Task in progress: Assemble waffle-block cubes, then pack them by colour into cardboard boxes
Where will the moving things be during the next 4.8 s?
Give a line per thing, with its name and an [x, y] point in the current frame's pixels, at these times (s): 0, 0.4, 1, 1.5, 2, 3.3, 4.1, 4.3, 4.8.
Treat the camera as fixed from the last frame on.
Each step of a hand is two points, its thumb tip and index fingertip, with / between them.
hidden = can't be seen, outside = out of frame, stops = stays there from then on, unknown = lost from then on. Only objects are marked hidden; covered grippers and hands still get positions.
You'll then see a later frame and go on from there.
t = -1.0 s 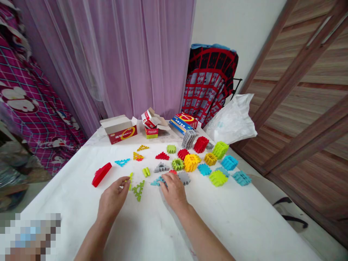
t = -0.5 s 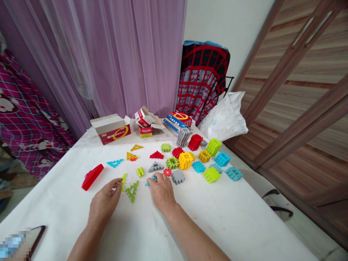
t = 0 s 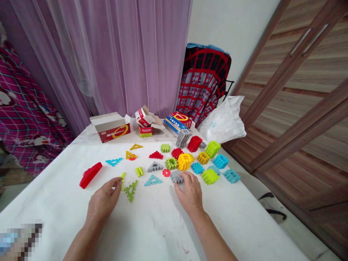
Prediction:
green triangle waffle piece: [131, 190] [131, 190] [131, 190] [131, 190] [131, 190] [131, 190] [131, 185] [136, 181] [136, 185]
right hand: [177, 182]/[178, 176] [177, 183]/[181, 176] [178, 184]/[181, 178] [178, 184]/[180, 179] [178, 184]/[180, 179] [188, 178]/[187, 177] [136, 192]/[130, 190] [145, 179]/[140, 174] [143, 190]/[141, 189]

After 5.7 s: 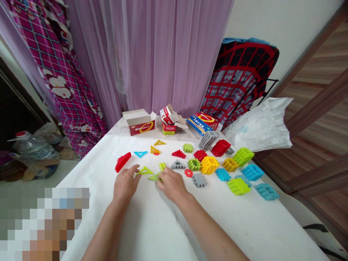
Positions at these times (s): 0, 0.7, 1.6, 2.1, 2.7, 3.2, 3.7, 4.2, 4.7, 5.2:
green triangle waffle piece: [146, 171] [154, 178] [158, 179] stops
yellow triangle waffle piece: [154, 150] [154, 150] [154, 149] [156, 145] [170, 146] stops
yellow triangle waffle piece: [159, 143] [159, 143] [159, 143] [159, 143] [159, 143] [155, 143] [164, 145] [162, 141] [170, 145] [170, 146]
left hand: [139, 174]/[140, 166] [147, 181]/[149, 165] [143, 179]/[150, 166] [142, 175]/[147, 166] [142, 174]/[146, 166] stops
right hand: [160, 180]/[160, 181] [160, 181]/[159, 184] [158, 152]/[158, 150] [159, 145]/[159, 147] [173, 142]/[172, 143] [157, 145]/[156, 144] [170, 141]/[168, 140] [166, 143]/[164, 143] [174, 146]/[172, 146] [174, 147]/[172, 147]

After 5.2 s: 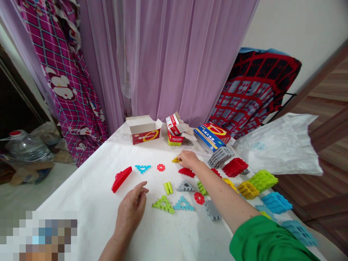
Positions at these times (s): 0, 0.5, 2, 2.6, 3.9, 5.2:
long red plastic piece: [122, 178] [122, 178] [125, 175] [131, 180] [127, 181] [135, 190]
blue triangle waffle piece: [142, 168] [142, 168] [152, 164] [151, 164] [156, 165] [156, 165]
left hand: [143, 193]/[146, 183] [142, 193]/[146, 184] [124, 187]/[130, 182] [129, 184]/[128, 174] [127, 184]/[116, 176] [200, 203]/[197, 201]
right hand: [181, 162]/[178, 161] [177, 162]/[177, 160] [157, 163]/[156, 165] [155, 160]/[153, 155] [231, 216]/[220, 209] [236, 211]/[224, 205]

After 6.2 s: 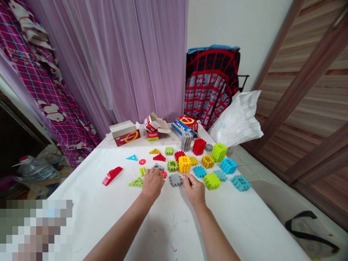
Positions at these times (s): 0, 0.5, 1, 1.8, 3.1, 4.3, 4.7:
small red round piece: [164, 174] [166, 180] [164, 178] [165, 179] [142, 161] stops
left hand: [163, 180]/[163, 181] [166, 184]/[164, 184] [164, 189]/[166, 192] [166, 181]/[161, 179] [143, 163]/[142, 160] [129, 194]/[133, 190] [129, 195]/[134, 192]
right hand: [185, 176]/[181, 176] [185, 176]/[181, 176] [185, 176]/[182, 175] [184, 176]/[181, 175] [183, 178]/[180, 177] [169, 189]/[165, 188] [168, 192]/[163, 193]

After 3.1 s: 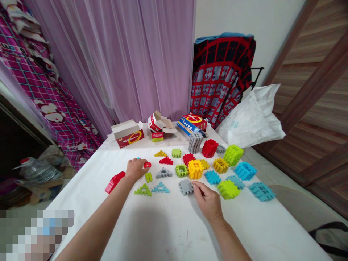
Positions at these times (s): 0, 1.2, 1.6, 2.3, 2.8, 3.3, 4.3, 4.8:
long red plastic piece: [114, 181] [114, 181] [114, 181] [114, 181] [115, 182] [129, 171] [127, 165] [127, 165]
left hand: [148, 167]/[146, 163] [134, 203]/[138, 198] [135, 205]/[139, 200] [134, 206]/[135, 193] [113, 188]/[104, 183] [126, 173]/[128, 167] [115, 156]/[117, 154] [120, 142]/[122, 140]
right hand: [196, 186]/[191, 184] [180, 198]/[174, 196] [178, 201]/[172, 201] [176, 205]/[171, 207] [177, 207]/[172, 209] [182, 208]/[175, 209] [186, 200]/[184, 198] unknown

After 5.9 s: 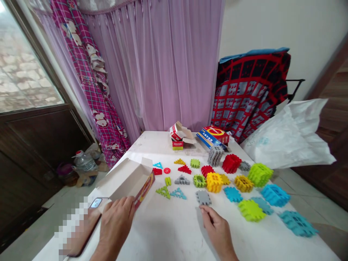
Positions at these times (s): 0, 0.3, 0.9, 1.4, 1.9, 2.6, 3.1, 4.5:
open red and white cardboard box: [132, 186] [138, 182] [142, 179] [144, 179] [146, 178] [147, 179] [146, 181] [150, 182]
left hand: [133, 202]/[133, 205] [145, 199]/[146, 196] [142, 198]/[144, 188] [144, 196]/[133, 182] [146, 193]/[130, 179] [149, 194]/[127, 180] [147, 198]/[128, 183] [151, 200]/[130, 184]

